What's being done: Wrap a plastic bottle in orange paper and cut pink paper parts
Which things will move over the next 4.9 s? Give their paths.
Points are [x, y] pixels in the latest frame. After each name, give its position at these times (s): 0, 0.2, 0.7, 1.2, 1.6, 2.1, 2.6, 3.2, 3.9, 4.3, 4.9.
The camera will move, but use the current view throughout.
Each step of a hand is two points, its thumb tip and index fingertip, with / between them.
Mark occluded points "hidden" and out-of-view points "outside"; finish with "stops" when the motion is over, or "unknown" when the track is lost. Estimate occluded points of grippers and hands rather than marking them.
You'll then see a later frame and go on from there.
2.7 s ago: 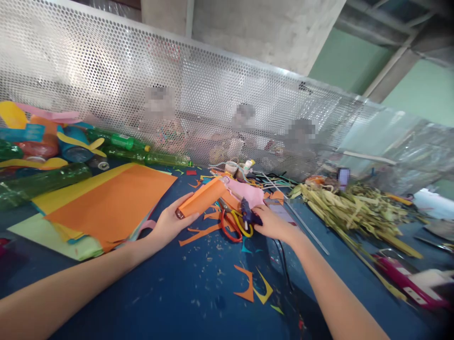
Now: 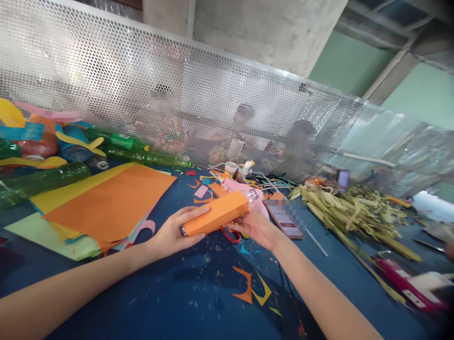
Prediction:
plastic bottle wrapped in orange paper: [216, 213] [217, 214] [216, 216] [216, 217] [217, 220] [217, 219] [215, 219] [219, 217] [219, 216] [220, 213] [226, 203]
left hand: [201, 235]/[209, 209] [201, 236]/[210, 211] [201, 235]/[212, 214] [202, 240]/[212, 214] [203, 248]/[215, 222] [204, 248]/[215, 229] [204, 255]/[213, 228] [203, 253]/[219, 237] [202, 247]/[217, 224] [199, 239]/[205, 204] [199, 217]/[197, 201]
right hand: [244, 204]/[233, 196] [241, 206]/[233, 198] [237, 208]/[233, 199] [234, 210]/[231, 202] [234, 207]/[233, 204] [229, 212]/[230, 201] [228, 213]/[229, 203] [231, 209]/[231, 201] [235, 205]/[230, 202] [237, 203]/[234, 200] [241, 201]/[242, 195]

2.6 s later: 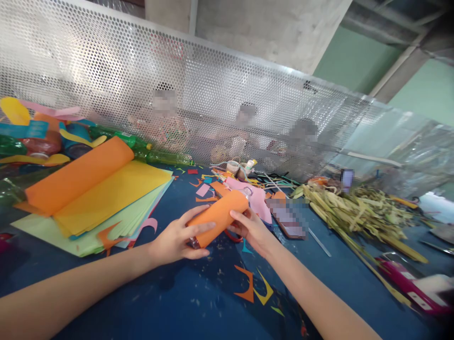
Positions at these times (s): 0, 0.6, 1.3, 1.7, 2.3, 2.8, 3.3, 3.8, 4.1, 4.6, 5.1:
plastic bottle wrapped in orange paper: [218, 218] [221, 216] [222, 215] [222, 212] [228, 202] [230, 201] [223, 205] [221, 206] stops
left hand: [206, 253]/[216, 226] [206, 251]/[222, 235] [204, 245]/[219, 223] [201, 238]/[208, 203] [201, 216]/[199, 199] [201, 216]/[199, 199] [201, 213]/[198, 194] [203, 218]/[203, 202] [206, 226]/[208, 201] [204, 223]/[207, 202] [203, 221]/[205, 198]
right hand: [231, 212]/[231, 202] [234, 208]/[234, 200] [237, 204]/[233, 201] [239, 202]/[236, 199] [244, 200]/[245, 194] [246, 199]/[248, 193] [239, 204]/[240, 194] [246, 197]/[238, 195] [226, 215]/[226, 200] [227, 215]/[226, 202] [237, 204]/[234, 199]

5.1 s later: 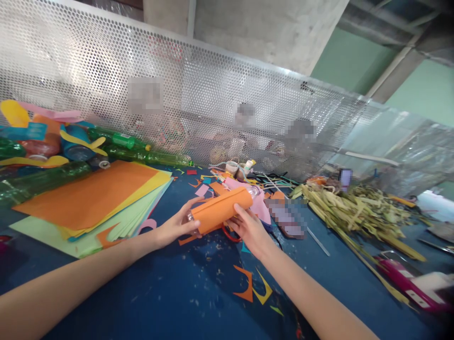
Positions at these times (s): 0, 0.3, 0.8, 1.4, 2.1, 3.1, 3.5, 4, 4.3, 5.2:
plastic bottle wrapped in orange paper: [221, 209] [221, 209] [204, 192] [203, 194] [201, 192] [208, 197] [210, 201] stops
blue hot glue gun: [265, 225] [265, 225] [265, 225] [248, 214] [239, 207] [238, 224] [231, 235] [232, 231] [233, 228] [238, 222]
left hand: [201, 222]/[204, 198] [207, 231]/[208, 201] [195, 207]/[189, 190] [195, 207]/[190, 191] [195, 206]/[188, 190] [199, 212]/[195, 193] [202, 221]/[201, 196] [202, 222]/[203, 198] stops
right hand: [236, 204]/[232, 199] [234, 206]/[232, 201] [242, 206]/[243, 206] [253, 223]/[252, 215] [240, 215]/[238, 205] [227, 224]/[228, 219] [221, 237]/[221, 235] [221, 233]/[223, 236] [222, 230]/[221, 226] [224, 225]/[230, 241]

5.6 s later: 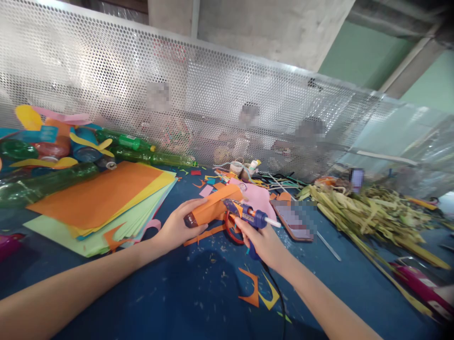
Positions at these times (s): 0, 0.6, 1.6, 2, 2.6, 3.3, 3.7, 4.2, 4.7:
plastic bottle wrapped in orange paper: [214, 205] [213, 205] [208, 197] [208, 197] [216, 203] [223, 215] stops
blue hot glue gun: [249, 215] [261, 206] [258, 204] [252, 210] [265, 223] stops
left hand: [205, 225]/[207, 201] [205, 224]/[207, 201] [201, 216]/[199, 194] [202, 215]/[199, 194] [205, 225]/[208, 200] [208, 239]/[219, 219] [210, 242]/[219, 223] [211, 251]/[224, 232] [211, 250]/[224, 236]
right hand: [237, 219]/[242, 233] [247, 207]/[250, 219] [265, 210]/[258, 202] [261, 220]/[252, 209] [250, 202]/[244, 198] [237, 211]/[237, 199] [230, 219]/[231, 203] [232, 215]/[232, 203] [228, 222]/[232, 202]

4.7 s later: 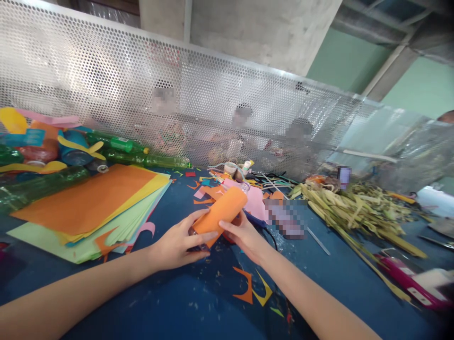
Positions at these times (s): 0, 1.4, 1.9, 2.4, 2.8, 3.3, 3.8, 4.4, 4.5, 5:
plastic bottle wrapped in orange paper: [220, 215] [221, 218] [221, 211] [219, 212] [212, 201] [204, 192] [196, 191] [195, 191] [195, 190] [186, 188]
blue hot glue gun: [257, 221] [257, 221] [257, 221] [257, 221] [257, 221] [257, 221] [241, 212] stops
left hand: [205, 250]/[218, 235] [205, 252]/[212, 228] [205, 244]/[204, 204] [203, 235]/[202, 200] [204, 229]/[200, 202] [196, 218]/[189, 192] [184, 210]/[179, 186] [183, 208]/[177, 186] [182, 207]/[176, 185] [178, 202]/[169, 183]
right hand: [221, 222]/[226, 202] [240, 200]/[235, 198] [240, 204]/[240, 190] [233, 216]/[238, 191] [230, 213]/[230, 194] [219, 235]/[221, 233] [242, 220]/[245, 212] [255, 222]/[249, 214] [256, 221]/[250, 214] [254, 214]/[251, 208]

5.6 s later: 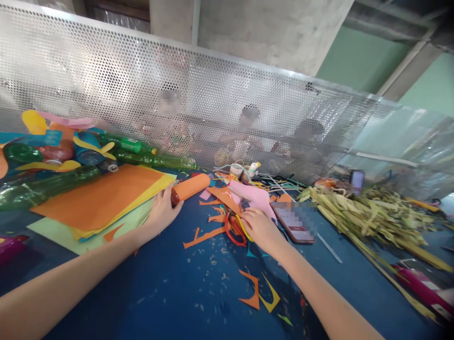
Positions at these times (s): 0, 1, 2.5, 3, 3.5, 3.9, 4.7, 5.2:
plastic bottle wrapped in orange paper: [191, 187] [191, 185] [183, 182] stops
pink paper sheet: [253, 196] [253, 196] [240, 191] [250, 194] [253, 152] [206, 225] [191, 239] [192, 233]
wide orange paper strip: [226, 199] [233, 200] [206, 178] stops
left hand: [180, 200]/[173, 183] [191, 212]/[191, 196] [191, 213]/[191, 207] [191, 213]/[192, 207] [192, 213]/[192, 206] [174, 191]/[191, 195] [186, 211]/[185, 206] [180, 269]/[186, 242]
right hand: [243, 219]/[238, 216] [241, 214]/[238, 202] [243, 186]/[242, 182] [250, 183]/[249, 184] [275, 151]/[277, 149] [227, 206]/[227, 209] [204, 294]/[205, 260] [208, 272]/[201, 269]

